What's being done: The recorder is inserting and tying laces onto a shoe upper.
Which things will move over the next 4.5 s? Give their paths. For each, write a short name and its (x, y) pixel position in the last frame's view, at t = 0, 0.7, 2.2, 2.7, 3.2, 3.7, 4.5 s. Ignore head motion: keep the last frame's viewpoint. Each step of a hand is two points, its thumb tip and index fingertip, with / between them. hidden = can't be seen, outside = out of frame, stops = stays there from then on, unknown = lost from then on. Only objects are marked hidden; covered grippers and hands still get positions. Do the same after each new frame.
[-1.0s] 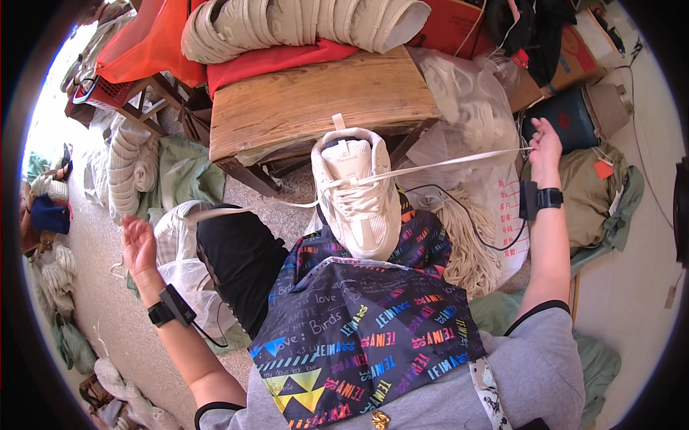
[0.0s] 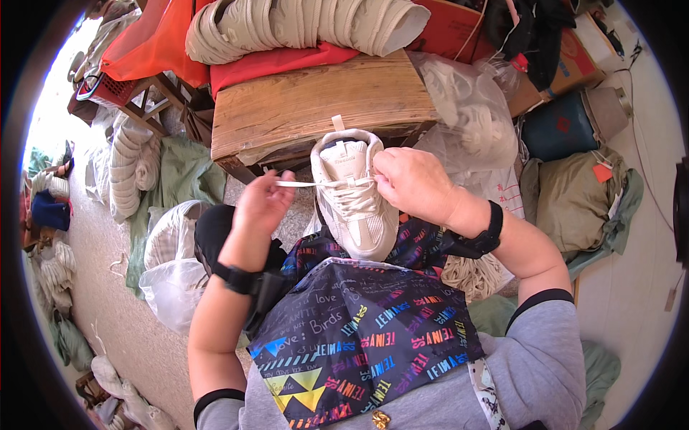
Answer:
left hand: (275, 176)/(278, 170) (152, 226)/(150, 219) (321, 194)/(320, 185) (297, 112)/(314, 121) (342, 139)/(356, 137) (175, 158)/(184, 158) (142, 169)/(145, 165)
right hand: (381, 176)/(386, 171) (381, 167)/(369, 155) (355, 140)/(346, 140) (347, 144)/(332, 149) (375, 48)/(330, 48) (512, 68)/(506, 56) (546, 67)/(546, 58)

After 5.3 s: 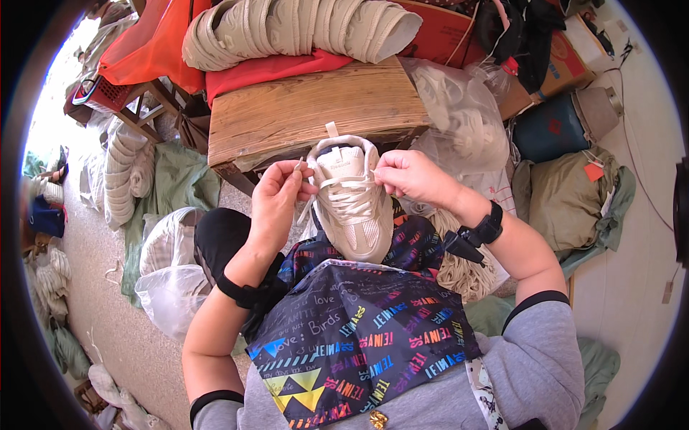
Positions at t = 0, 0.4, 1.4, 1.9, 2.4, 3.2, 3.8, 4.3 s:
left hand: (299, 169)/(306, 166) (314, 188)/(319, 197) (325, 186)/(318, 181) (328, 113)/(345, 123) (252, 142)/(267, 136) (307, 183)/(304, 181) (307, 188)/(305, 186) (314, 182)/(318, 167)
right hand: (376, 173)/(378, 183) (373, 168)/(376, 162) (363, 181)/(375, 173) (354, 98)/(348, 102) (371, 98)/(355, 109) (381, 171)/(388, 168) (374, 169)/(378, 164) (379, 163)/(375, 149)

